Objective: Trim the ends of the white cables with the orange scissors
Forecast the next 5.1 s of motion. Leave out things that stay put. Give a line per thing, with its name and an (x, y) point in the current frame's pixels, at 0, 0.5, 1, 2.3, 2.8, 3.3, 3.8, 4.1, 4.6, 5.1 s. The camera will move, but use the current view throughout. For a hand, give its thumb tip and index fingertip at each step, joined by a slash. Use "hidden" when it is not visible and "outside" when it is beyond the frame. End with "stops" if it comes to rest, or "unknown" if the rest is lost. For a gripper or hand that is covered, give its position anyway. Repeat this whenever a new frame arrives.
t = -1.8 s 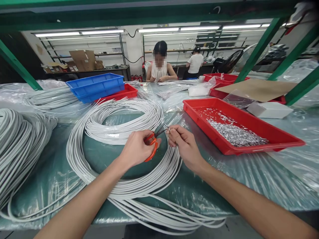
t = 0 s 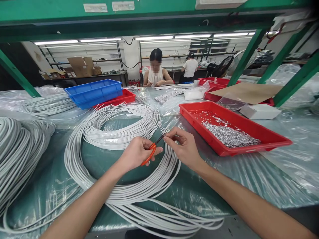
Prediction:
orange-handled scissors: (152, 149) (148, 142) (149, 143) (147, 152) (148, 156) (146, 152) (143, 148) (146, 139) stops
white cable: (177, 151) (175, 152) (172, 152) (171, 155) (173, 157) (171, 155) (170, 154) (173, 152) stops
left hand: (164, 151)/(153, 158) (159, 142)/(153, 146) (156, 146)/(156, 146) (153, 156)/(153, 161) (155, 162)/(153, 166) (152, 158)/(148, 161) (155, 152)/(144, 159) (158, 141)/(156, 142) (163, 144)/(157, 143) (156, 142)/(154, 144)
right hand: (164, 137)/(168, 140) (163, 134)/(161, 139) (158, 141)/(158, 149) (157, 157)/(157, 161) (157, 161)/(160, 167) (156, 159)/(156, 162) (155, 153)/(154, 158) (162, 139)/(162, 149) (159, 140)/(162, 151) (162, 136)/(159, 144)

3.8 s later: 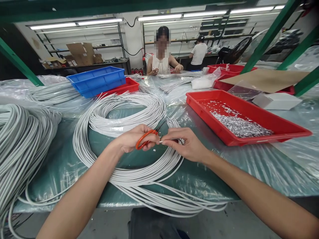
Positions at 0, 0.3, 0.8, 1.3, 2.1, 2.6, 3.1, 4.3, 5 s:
orange-handled scissors: (151, 135) (153, 127) (156, 130) (154, 129) (151, 131) (144, 124) (149, 129) (153, 133) (151, 131)
white cable: (178, 141) (181, 140) (180, 141) (181, 140) (184, 132) (235, 234) hidden hidden hidden
left hand: (163, 140)/(152, 146) (166, 129)/(164, 130) (171, 132)/(164, 131) (163, 130)/(161, 132) (155, 133)/(152, 136) (154, 126)/(149, 129) (155, 129)/(149, 132) (151, 135)/(150, 139) (153, 130)/(146, 136)
right hand: (163, 141)/(161, 146) (170, 126)/(170, 137) (168, 128)/(169, 139) (170, 124)/(166, 132) (178, 116)/(173, 120) (258, 211)/(256, 209) (209, 220)/outside unknown

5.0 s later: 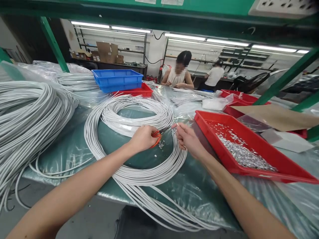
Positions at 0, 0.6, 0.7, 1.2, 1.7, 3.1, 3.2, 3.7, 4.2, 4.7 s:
orange-handled scissors: (158, 136) (164, 142) stops
white cable: (185, 146) (192, 158) (192, 158) (192, 160) (191, 162) (192, 158) (192, 157) (191, 159) (191, 159) (194, 165)
left hand: (160, 136)/(152, 140) (171, 144)/(156, 144) (171, 145)/(157, 146) (173, 149)/(163, 151) (171, 147)/(160, 150) (175, 145)/(162, 150) (175, 146)/(161, 150) (173, 147)/(161, 148) (175, 147)/(161, 149) (178, 147)/(163, 152)
right hand: (175, 125)/(173, 127) (181, 131)/(179, 141) (181, 132)/(179, 142) (181, 134)/(177, 144) (181, 134)/(175, 145) (179, 132)/(175, 138) (179, 132)/(175, 139) (179, 133)/(174, 140) (178, 133)/(176, 141) (179, 135)/(177, 137)

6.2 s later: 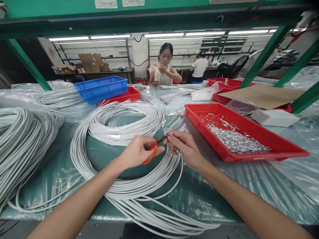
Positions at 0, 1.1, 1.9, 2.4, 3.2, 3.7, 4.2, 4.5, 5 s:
orange-handled scissors: (155, 147) (154, 148) (153, 147) (152, 148) (150, 142) (149, 140) (148, 140) stops
white cable: (182, 158) (183, 159) (183, 161) (185, 164) (183, 170) (182, 170) (182, 171) stops
left hand: (163, 151)/(153, 155) (165, 150)/(155, 155) (165, 147)/(154, 155) (165, 148)/(158, 156) (161, 142)/(157, 144) (162, 141)/(158, 143) stops
right hand: (168, 135)/(165, 144) (166, 136)/(165, 142) (166, 132)/(166, 141) (167, 133)/(167, 139) (160, 139)/(159, 148) (160, 138)/(157, 146) (159, 139)/(158, 146) (159, 139)/(158, 145) (159, 138)/(156, 144)

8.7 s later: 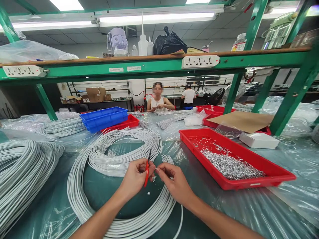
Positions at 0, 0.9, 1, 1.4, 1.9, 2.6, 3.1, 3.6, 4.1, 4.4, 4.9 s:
orange-handled scissors: (148, 169) (151, 174) (152, 176) (152, 174) (152, 175) (152, 175) (150, 178) (147, 169) stops
white cable: (181, 203) (180, 193) (179, 192) (178, 192) (180, 196) (179, 190) (184, 192) (181, 195) (183, 203) stops
left hand: (159, 167)/(155, 170) (162, 175)/(154, 181) (163, 178)/(155, 183) (163, 179)/(153, 183) (162, 179)/(152, 183) (163, 178)/(152, 184) (163, 178)/(153, 189) (161, 167)/(154, 173) (161, 169)/(155, 170) stops
right hand: (156, 168)/(157, 177) (162, 159)/(161, 164) (162, 159)/(162, 164) (163, 160)/(162, 165) (162, 162)/(162, 169) (162, 161)/(161, 170) (162, 163)/(164, 168) (161, 160)/(161, 168) (157, 167)/(156, 176) (157, 166)/(157, 172) (157, 167)/(156, 173)

